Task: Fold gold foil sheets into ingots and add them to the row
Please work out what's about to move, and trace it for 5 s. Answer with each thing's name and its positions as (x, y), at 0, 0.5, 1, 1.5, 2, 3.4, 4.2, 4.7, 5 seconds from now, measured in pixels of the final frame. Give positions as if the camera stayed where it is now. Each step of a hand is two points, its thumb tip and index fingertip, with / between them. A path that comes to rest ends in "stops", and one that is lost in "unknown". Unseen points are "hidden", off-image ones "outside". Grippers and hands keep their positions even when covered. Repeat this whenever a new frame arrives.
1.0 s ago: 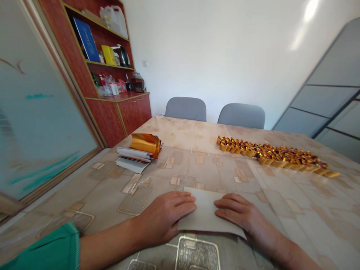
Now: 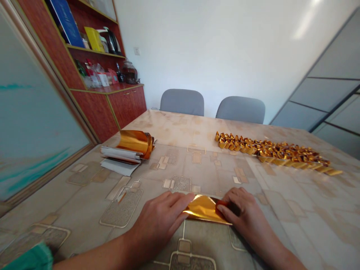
gold foil sheet: (205, 208) (205, 207) (203, 207) (204, 208) (204, 205) (204, 205) (200, 209) (200, 222) (195, 222)
left hand: (186, 212)/(194, 199) (195, 249)/(205, 215) outside/(207, 220) outside/(208, 224) outside/(210, 221) (190, 213)/(186, 216) (183, 222)/(182, 222) (187, 246)/(189, 241) (177, 232)/(181, 234)
right hand: (219, 202)/(223, 212) (217, 202)/(225, 213) (218, 201)/(224, 211) (219, 200)/(225, 210) (209, 234)/(201, 225) (212, 218)/(213, 222) (240, 223)/(244, 236) (197, 248)/(193, 245) (198, 239)/(197, 248)

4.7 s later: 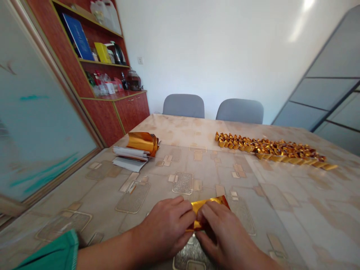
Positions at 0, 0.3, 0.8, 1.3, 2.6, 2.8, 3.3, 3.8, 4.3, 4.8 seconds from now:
gold foil sheet: (201, 209) (197, 210) (202, 206) (201, 207) (198, 211) (198, 211) (201, 209) (198, 208) (199, 207) (206, 221)
left hand: (190, 229)/(192, 226) (181, 218)/(184, 220) (184, 209)/(181, 209) (185, 209)/(179, 206) (187, 241)/(198, 225) (186, 246)/(200, 227) (187, 257)/(201, 225) (188, 253)/(202, 222) (182, 252)/(200, 220) (191, 230)/(196, 219)
right hand: (199, 231)/(195, 228) (199, 224)/(198, 230) (199, 215)/(204, 229) (201, 215)/(203, 224) (202, 218)/(196, 211) (204, 220)/(195, 210) (210, 216)/(203, 198) (205, 213)/(198, 208) (204, 210)/(198, 203) (204, 202)/(203, 203)

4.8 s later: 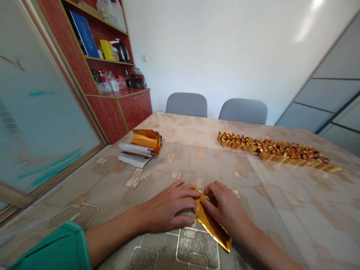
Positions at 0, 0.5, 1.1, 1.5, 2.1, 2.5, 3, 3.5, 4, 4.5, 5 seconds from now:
gold foil sheet: (208, 218) (204, 221) (204, 207) (196, 197) (195, 195) (195, 195) (197, 194) (201, 194) (203, 195) (203, 197) (205, 195)
left hand: (194, 225)/(199, 215) (199, 202)/(198, 204) (198, 219)/(197, 223) (184, 206)/(187, 210) (184, 211)/(182, 212) (182, 205)/(179, 208) (187, 206)/(190, 203) (193, 211)/(191, 215) (196, 202)/(195, 202) (194, 203)/(202, 194) (196, 203)/(202, 196)
right hand: (207, 199)/(206, 200) (206, 198)/(197, 198) (207, 199)/(199, 196) (203, 218)/(201, 210) (201, 205)/(202, 212) (198, 202)/(203, 209) (198, 203)/(201, 205) (208, 203)/(209, 194) (205, 204)/(202, 187) (204, 202)/(204, 192) (208, 199)/(214, 193)

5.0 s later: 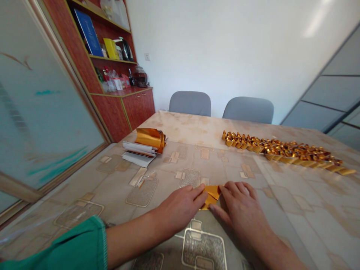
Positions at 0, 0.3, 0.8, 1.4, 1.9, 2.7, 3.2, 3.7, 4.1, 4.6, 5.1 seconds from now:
gold foil sheet: (210, 197) (208, 198) (209, 196) (208, 198) (211, 207) (206, 214) (207, 210) stops
left hand: (201, 205)/(207, 197) (203, 202)/(208, 191) (201, 208)/(204, 190) (203, 209)/(206, 196) (200, 202)/(197, 208) (195, 233)/(202, 223) (196, 244)/(211, 217) (200, 250)/(207, 218) (200, 250)/(206, 218) stops
right hand: (213, 201)/(219, 194) (205, 205)/(210, 200) (207, 218)/(205, 219) (211, 190)/(209, 190) (223, 210)/(220, 215) (217, 219)/(215, 230) (213, 207)/(213, 212) (214, 207)/(215, 210) (214, 207)/(214, 208) (211, 206)/(214, 208) (211, 205)/(216, 205)

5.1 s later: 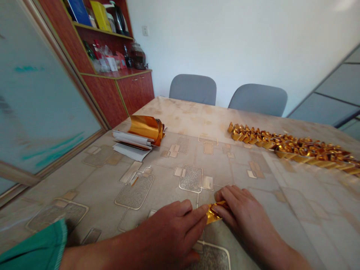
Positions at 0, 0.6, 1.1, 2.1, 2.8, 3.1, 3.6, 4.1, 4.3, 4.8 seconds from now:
gold foil sheet: (211, 214) (211, 213) (204, 213) (206, 214) (207, 215) (210, 210) (219, 207) (220, 217) (219, 213) (217, 203)
left hand: (202, 258)/(210, 222) (203, 256)/(212, 223) (200, 260)/(213, 223) outside/(208, 228) (207, 213)/(205, 202) (212, 211)/(207, 213) (222, 206)/(208, 205) (224, 215)/(213, 215) (224, 211)/(212, 212) (219, 196)/(210, 198)
right hand: (214, 206)/(220, 208) (214, 195)/(219, 203) (210, 210)/(215, 215) (211, 212)/(214, 216) (212, 202)/(214, 209) (214, 203)/(217, 206) (229, 201)/(225, 202) (231, 201)/(234, 215) (235, 203)/(230, 213) (227, 207)/(224, 208)

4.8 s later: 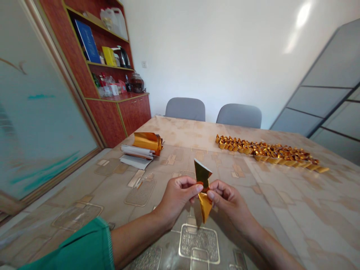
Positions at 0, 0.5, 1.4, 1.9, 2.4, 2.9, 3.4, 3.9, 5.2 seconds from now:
gold foil sheet: (204, 191) (202, 190) (201, 191) (201, 183) (202, 182) (202, 184) (202, 183) (202, 183) (199, 180)
left hand: (205, 185)/(200, 190) (203, 186)/(198, 190) (203, 187)/(199, 191) (205, 190)/(201, 195) (205, 189)/(204, 195) (206, 192)/(203, 196) (206, 190)/(203, 193) (206, 190)/(203, 197) (202, 187)/(200, 191)
right hand: (210, 190)/(210, 195) (206, 205)/(203, 202) (207, 205)/(200, 202) (206, 197)/(206, 204) (207, 191)/(211, 200) (204, 194)/(211, 197) (207, 191)/(213, 201) (204, 194)/(209, 203) (212, 187)/(210, 200)

